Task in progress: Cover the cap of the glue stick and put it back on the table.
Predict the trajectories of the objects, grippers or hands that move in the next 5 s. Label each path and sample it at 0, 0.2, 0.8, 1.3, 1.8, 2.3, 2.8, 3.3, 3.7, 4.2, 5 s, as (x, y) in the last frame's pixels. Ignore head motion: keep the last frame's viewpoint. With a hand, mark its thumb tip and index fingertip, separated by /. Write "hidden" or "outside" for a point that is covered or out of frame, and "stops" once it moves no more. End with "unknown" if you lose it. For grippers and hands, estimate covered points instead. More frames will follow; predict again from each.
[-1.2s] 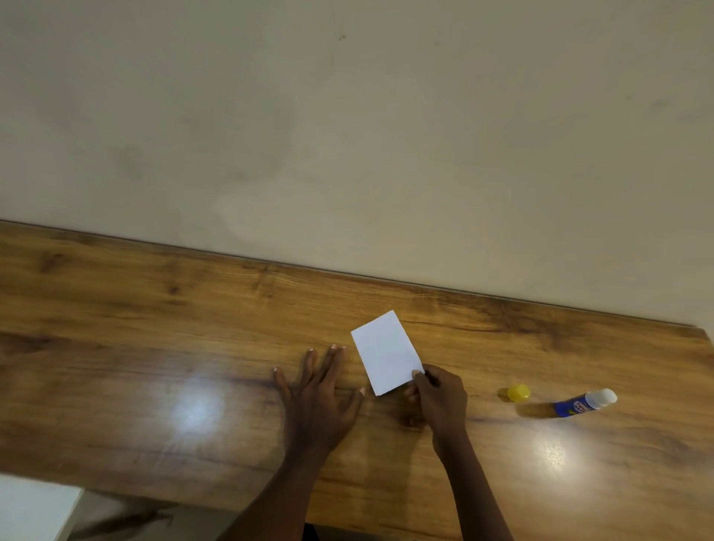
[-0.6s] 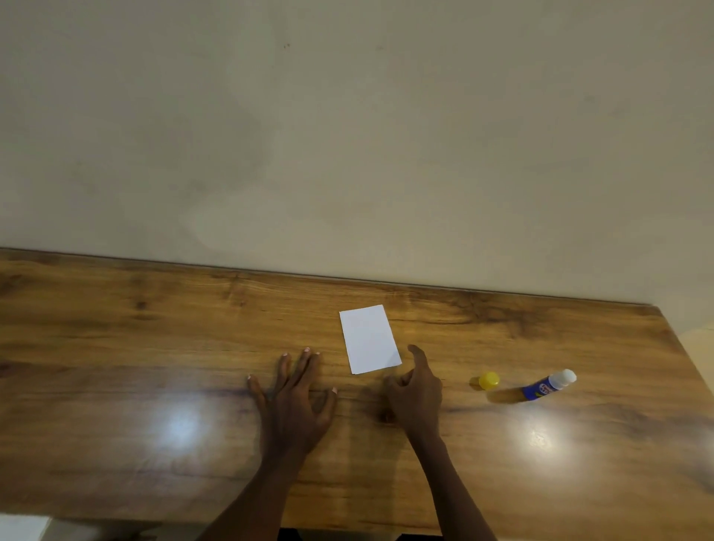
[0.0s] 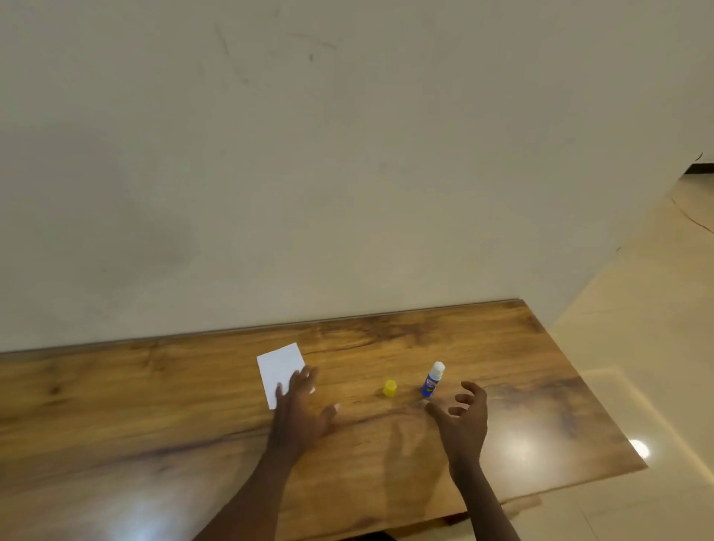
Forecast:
blue glue stick: (433, 380) (433, 380) (418, 345) (340, 213) (278, 156) (254, 117) (250, 109) (227, 75) (189, 68) (218, 95) (229, 70)
yellow glue stick cap: (389, 387) (389, 387) (349, 321) (276, 185) (204, 116) (177, 79) (180, 73) (135, 23) (99, 18) (129, 37) outside
left hand: (339, 402)/(315, 363) (391, 396)/(375, 359) (353, 323)/(367, 313) (306, 179)/(322, 150) (252, 110)/(256, 86) (212, 65)/(228, 55) (224, 67)/(237, 43) (201, 12)/(215, 4) (167, 9)/(180, 1) (204, 34)/(210, 24) outside
right hand: (423, 401)/(457, 382) (422, 391)/(447, 358) (410, 340)/(414, 326) (313, 196)/(328, 178) (242, 138)/(276, 134) (300, 146)/(229, 207) (282, 150)/(246, 163) (279, 130)/(209, 161) (251, 128)/(197, 155) (261, 140)/(235, 150) (282, 103)/(200, 155)

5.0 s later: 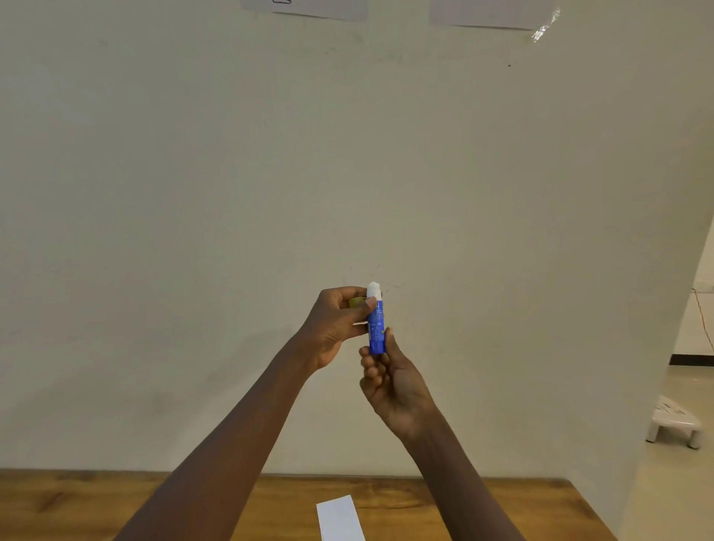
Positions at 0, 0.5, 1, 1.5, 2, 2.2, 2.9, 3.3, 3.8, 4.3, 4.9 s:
blue glue stick: (376, 319) (377, 319) (381, 317) (379, 316) (383, 322) (384, 321) (391, 319) (382, 326) (374, 324) (375, 335) (399, 467)
yellow glue stick cap: (357, 301) (356, 300) (359, 298) (358, 295) (362, 302) (365, 300) (361, 305) (360, 296) (355, 295) (365, 306) (387, 448)
left hand: (375, 298)/(380, 293) (376, 298)/(379, 292) (379, 296)/(383, 287) (379, 293)/(383, 285) (382, 299)/(387, 289) (383, 299)/(389, 289) (362, 289)/(366, 286) (369, 289)/(373, 278) (364, 294)/(366, 278) (382, 303)/(385, 288) (413, 441)/(393, 407)
right hand: (391, 329)/(361, 345) (395, 331)/(362, 346) (398, 331)/(366, 339) (400, 331)/(367, 339) (407, 327)/(368, 340) (394, 332)/(370, 336) (391, 339)/(403, 334) (384, 344)/(394, 337) (378, 340)/(385, 337) (368, 351)/(378, 351) (395, 482)/(399, 471)

